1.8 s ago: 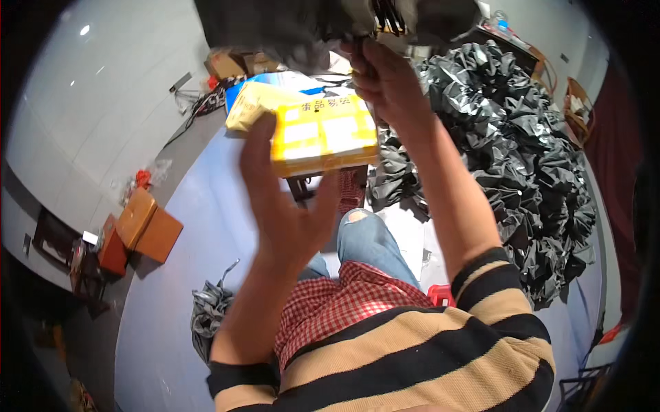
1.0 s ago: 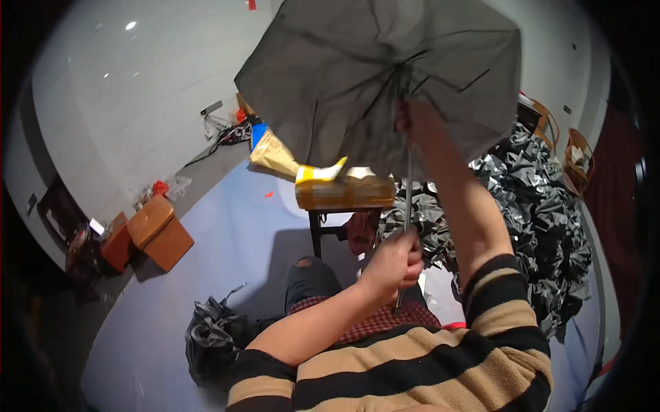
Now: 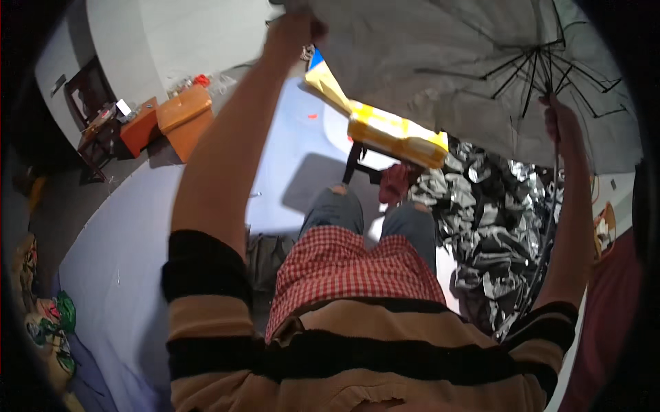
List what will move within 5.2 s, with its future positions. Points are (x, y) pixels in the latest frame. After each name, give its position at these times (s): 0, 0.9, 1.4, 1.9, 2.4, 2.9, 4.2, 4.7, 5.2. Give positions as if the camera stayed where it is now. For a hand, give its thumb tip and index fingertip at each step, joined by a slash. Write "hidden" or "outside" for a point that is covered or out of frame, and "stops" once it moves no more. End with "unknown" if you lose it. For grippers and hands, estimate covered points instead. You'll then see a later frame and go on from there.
black and silver umbrella: (510, 67) (520, 68) (501, 96) (468, 100) (473, 106) (501, 102) (497, 37) (392, 118) (396, 136)
left hand: (322, 23)/(316, 17) outside (349, 32)/(329, 34) (252, 17)/(238, 19) outside/(272, 1) outside (471, 145)/(472, 119) (346, 227)/(349, 200) (355, 222)/(365, 205)
right hand: (552, 97)/(545, 105) (553, 129)/(554, 142) (528, 138)/(524, 150) (515, 152)/(515, 163) (520, 139)/(516, 149) (547, 119)/(534, 122) (521, 34)/(509, 37) (414, 91)/(399, 98) (420, 253)/(425, 247)

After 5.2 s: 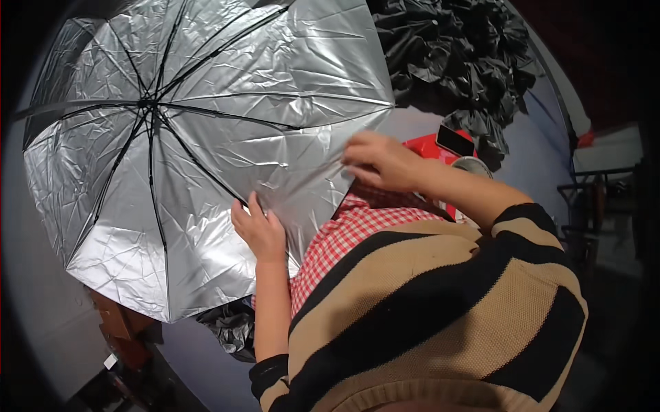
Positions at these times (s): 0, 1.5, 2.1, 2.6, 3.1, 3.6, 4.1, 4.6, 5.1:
black and silver umbrella: (175, 129) (201, 131) (183, 150) (183, 148) (182, 149) (182, 150) (215, 188) (224, 197) (225, 199)
red tagging gun: hidden (451, 197) (266, 131) (221, 133) (220, 130) (219, 133) (285, 202) (280, 200) (276, 196)
left hand: (268, 214)/(253, 195) (257, 214)/(243, 197) (213, 163)/(203, 161) (212, 162)/(201, 155) (211, 160)/(199, 153) (213, 159)/(202, 152) (251, 203)/(245, 209) (255, 212)/(252, 212) (253, 213)/(251, 213)
right hand: (349, 177)/(345, 165) (445, 209)/(457, 200) (266, 149)/(262, 149) (210, 146)/(213, 150) (212, 142)/(214, 150) (207, 145)/(210, 154) (271, 204)/(271, 209) (269, 210)/(270, 216) (269, 207)/(272, 215)

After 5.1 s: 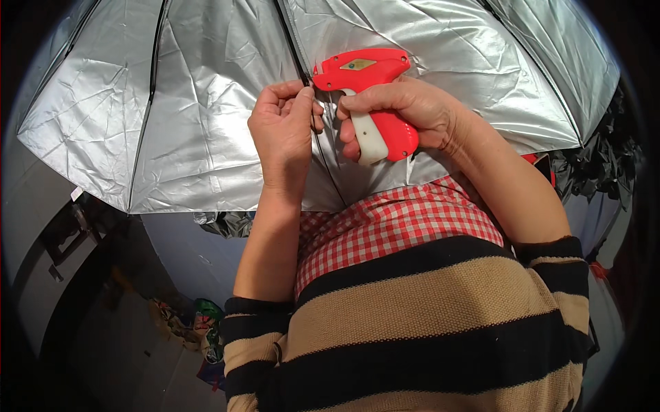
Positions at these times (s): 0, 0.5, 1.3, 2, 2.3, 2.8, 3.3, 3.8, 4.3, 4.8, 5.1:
black and silver umbrella: (273, 46) (281, 7) outside outside (255, 31) (269, 34) (268, 37) (283, 54) (290, 55) (289, 52) (287, 12)
red tagging gun: (369, 91) (403, 73) outside outside (385, 5) (378, 117) (373, 111) (383, 103) (377, 105) (376, 103) (368, 109)
left hand: (308, 89)/(304, 86) (235, 111)/(209, 95) (295, 6)/outside (299, 6)/outside (311, 50)/(297, 46) (319, 76)/(304, 76) (310, 77)/(299, 80) (323, 97)/(317, 95) (326, 90)/(324, 91) (323, 91)/(322, 91) (321, 96)/(316, 94)
right hand: (348, 101)/(342, 114) (373, 82)/(364, 87) outside/(309, 1) outside outside/(342, 11) (361, 117)/(353, 118) (355, 111)/(348, 115) (361, 102)/(353, 109) (354, 108)/(348, 115) (356, 108)/(349, 118) (344, 115)/(336, 120)

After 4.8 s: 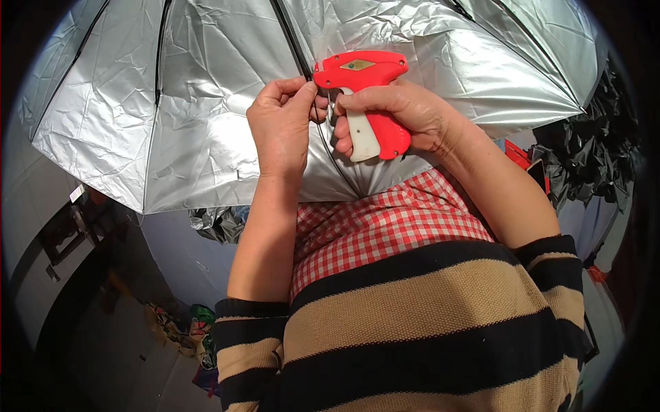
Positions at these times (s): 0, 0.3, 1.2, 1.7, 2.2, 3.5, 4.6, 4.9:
black and silver umbrella: (273, 41) (271, 1) outside outside outside (261, 31) (265, 10) (267, 18)
red tagging gun: (367, 91) (358, 97) outside outside outside (353, 92) (353, 99) (417, 44)
left hand: (310, 82)/(310, 83) (307, 88)/(303, 86) (277, 3)/outside outside outside (303, 84)/(301, 86) (296, 91)/(295, 87) (190, 108)/(171, 96)
right hand: (344, 96)/(337, 109) (329, 103)/(322, 111) outside outside outside (330, 93)/(324, 111) (330, 95)/(327, 110) (387, 49)/(377, 60)

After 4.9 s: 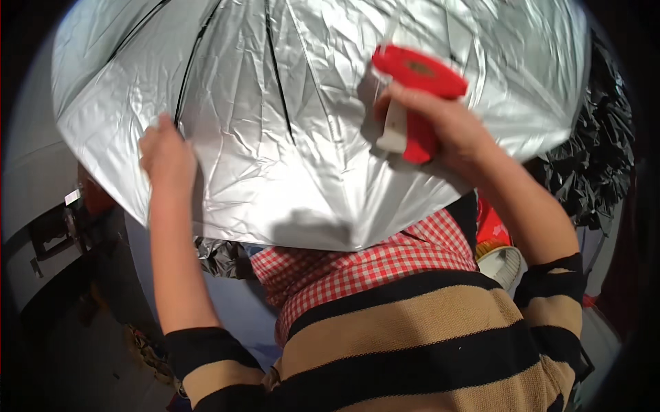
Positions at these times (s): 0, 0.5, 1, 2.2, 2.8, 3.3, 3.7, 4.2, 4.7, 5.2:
black and silver umbrella: (284, 57) (279, 15) (272, 13) (271, 10) (283, 59) (288, 71) (288, 80) (292, 69) (293, 63) (278, 25)
red tagging gun: (417, 93) (363, 94) (352, 30) (359, 13) (399, 63) (377, 134) (366, 140) (364, 140) (395, 126) (355, 38)
left hand: (203, 132)/(186, 117) (306, 53)/(291, 35) (306, 48)/(296, 25) (309, 42)/(300, 21) (325, 100)/(312, 95) (323, 126)/(317, 127) (319, 130)/(317, 130) (321, 131)/(319, 130) (219, 147)/(201, 136) (299, 74)/(285, 48)
right hand: (391, 96)/(381, 106) (340, 89)/(333, 97) (324, 33)/(323, 44) (330, 12)/(327, 30) (369, 58)/(360, 71) (356, 136)/(348, 145) (347, 142)/(341, 157) (340, 146)/(335, 159) (372, 124)/(370, 133) (328, 44)/(328, 55)

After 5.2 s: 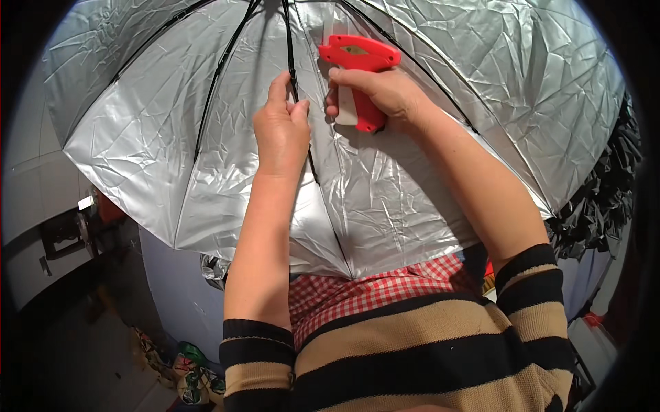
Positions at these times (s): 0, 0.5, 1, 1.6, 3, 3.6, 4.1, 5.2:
black and silver umbrella: (284, 57) (287, 59) (285, 62) (298, 110) (301, 88) (291, 69) (295, 66) (302, 123)
red tagging gun: (361, 72) (366, 77) (358, 70) (377, 196) (362, 188) (357, 95) (365, 89) (379, 205)
left hand: (307, 107)/(292, 80) (323, 99)/(307, 72) (327, 96)/(314, 71) (326, 159)/(317, 159) (313, 178)/(304, 175) (306, 105)/(290, 79) (323, 104)/(313, 81) (330, 172)/(321, 169)
right hand: (334, 80)/(334, 90) (343, 76)/(337, 94) (334, 70)/(333, 86) (359, 194)/(353, 200) (346, 184)/(344, 193) (335, 100)/(332, 108) (340, 91)/(339, 101) (361, 197)/(354, 204)

